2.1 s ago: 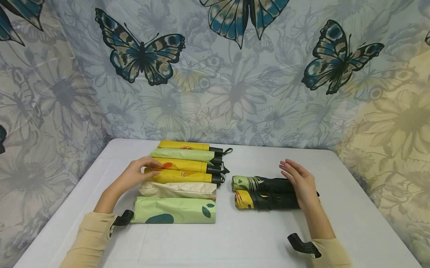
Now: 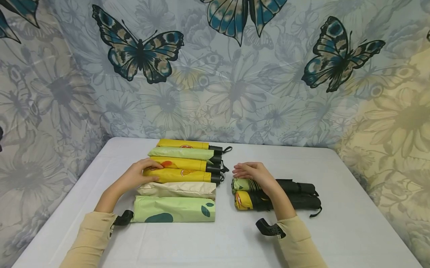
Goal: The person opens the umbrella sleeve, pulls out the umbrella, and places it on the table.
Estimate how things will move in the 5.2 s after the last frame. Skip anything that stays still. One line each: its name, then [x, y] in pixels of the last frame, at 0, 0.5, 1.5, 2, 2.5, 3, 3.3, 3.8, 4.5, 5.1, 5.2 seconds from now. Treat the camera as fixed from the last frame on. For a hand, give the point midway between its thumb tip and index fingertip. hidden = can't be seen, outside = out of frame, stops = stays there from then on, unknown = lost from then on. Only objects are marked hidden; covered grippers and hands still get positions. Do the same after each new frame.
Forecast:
right hand: [241, 166] [237, 163] [224, 166] [219, 169] [218, 174] [218, 178] [218, 179] [219, 180] [218, 177] [222, 171] [223, 170]

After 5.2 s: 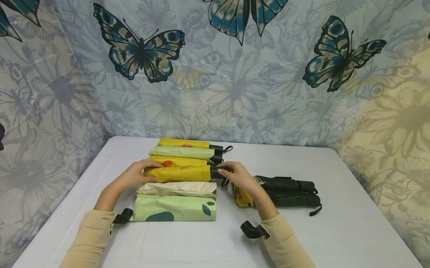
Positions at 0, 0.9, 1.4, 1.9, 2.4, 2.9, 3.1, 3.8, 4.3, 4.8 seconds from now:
black and green folded umbrella: [216, 172] [218, 171] [221, 174] [223, 173] [225, 172] [225, 171] [226, 170] [229, 168] stops
right hand: [223, 169] [231, 167] [239, 167] [245, 166] [249, 165] [254, 161] [256, 160] [260, 157] [263, 157] [264, 157]

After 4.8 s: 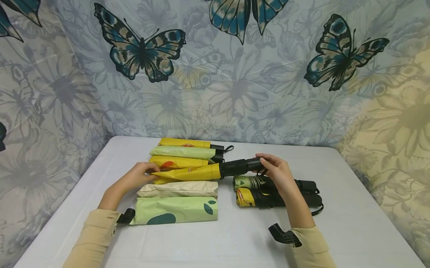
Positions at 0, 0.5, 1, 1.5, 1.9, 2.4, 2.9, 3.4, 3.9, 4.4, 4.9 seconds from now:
black and green folded umbrella: [232, 168] [238, 169] [246, 168] [256, 166] [263, 165] [270, 169] stops
right hand: [265, 156] [277, 156] [286, 154] [299, 153] [307, 156] [313, 161] [315, 161] [316, 160] [315, 162] [311, 166] [311, 169]

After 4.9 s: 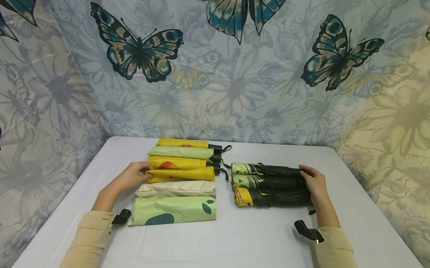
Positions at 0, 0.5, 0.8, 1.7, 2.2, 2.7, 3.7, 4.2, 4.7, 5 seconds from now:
left hand: [159, 176] [160, 174] [163, 169] [162, 161] [163, 162] stops
right hand: [308, 168] [308, 167] [309, 162] [260, 152] [232, 155] [221, 160] [221, 171] [220, 171] [217, 170] [218, 168]

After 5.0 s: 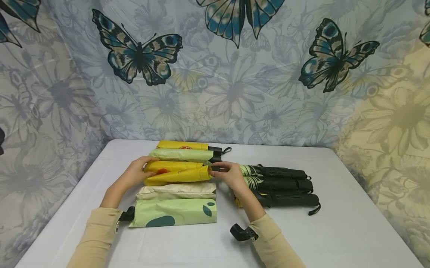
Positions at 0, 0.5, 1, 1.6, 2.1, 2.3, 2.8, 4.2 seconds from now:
black and green folded umbrella: [212, 167] [212, 165] [208, 164] [212, 163] [213, 162] [214, 162] [217, 161] [237, 157]
right hand: [217, 169] [218, 166] [219, 161] [227, 158] [227, 159] [232, 156] [244, 154] [278, 144]

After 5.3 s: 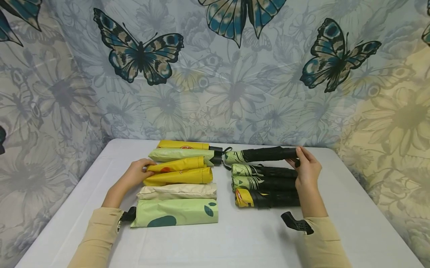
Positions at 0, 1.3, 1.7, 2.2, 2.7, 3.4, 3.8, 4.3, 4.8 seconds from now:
black and green folded umbrella: [262, 155] [268, 158] stops
left hand: [160, 170] [160, 169] [160, 170] [160, 170] [160, 170] [160, 169] [161, 167] [164, 159] [162, 150]
right hand: [304, 146] [309, 150] [307, 155] [304, 158] [304, 160] [302, 160] [303, 156] [287, 146] [266, 142]

